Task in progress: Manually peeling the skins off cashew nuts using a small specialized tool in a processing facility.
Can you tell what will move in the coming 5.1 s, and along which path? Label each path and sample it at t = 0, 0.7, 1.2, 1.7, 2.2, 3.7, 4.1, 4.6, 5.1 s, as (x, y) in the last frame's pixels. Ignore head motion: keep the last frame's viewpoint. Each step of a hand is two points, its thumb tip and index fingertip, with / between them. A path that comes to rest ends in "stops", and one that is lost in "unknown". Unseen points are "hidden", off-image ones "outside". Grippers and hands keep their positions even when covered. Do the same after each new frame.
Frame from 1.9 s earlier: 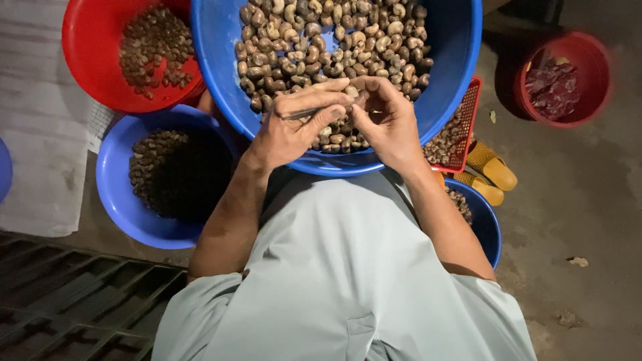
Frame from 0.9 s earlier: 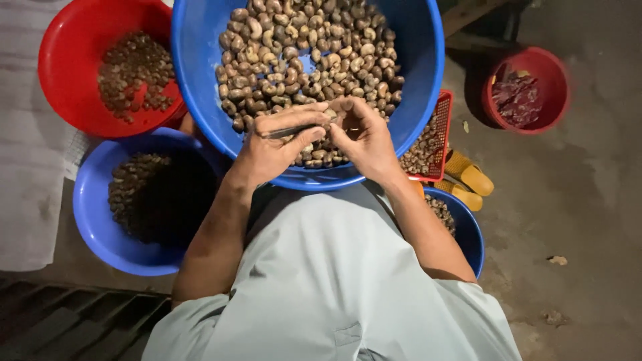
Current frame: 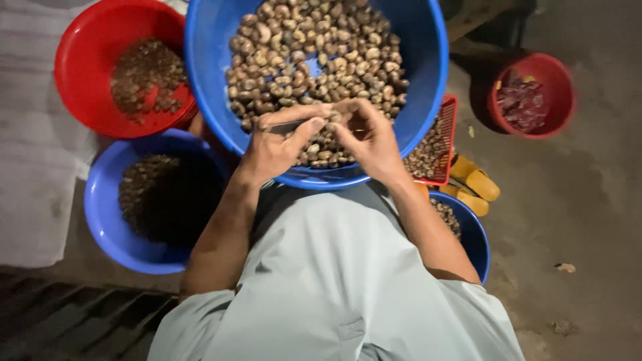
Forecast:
left hand: (317, 117)/(330, 108) (321, 121)/(331, 113) (317, 119)/(328, 112) (321, 120)/(331, 113) (325, 125)/(332, 117) stops

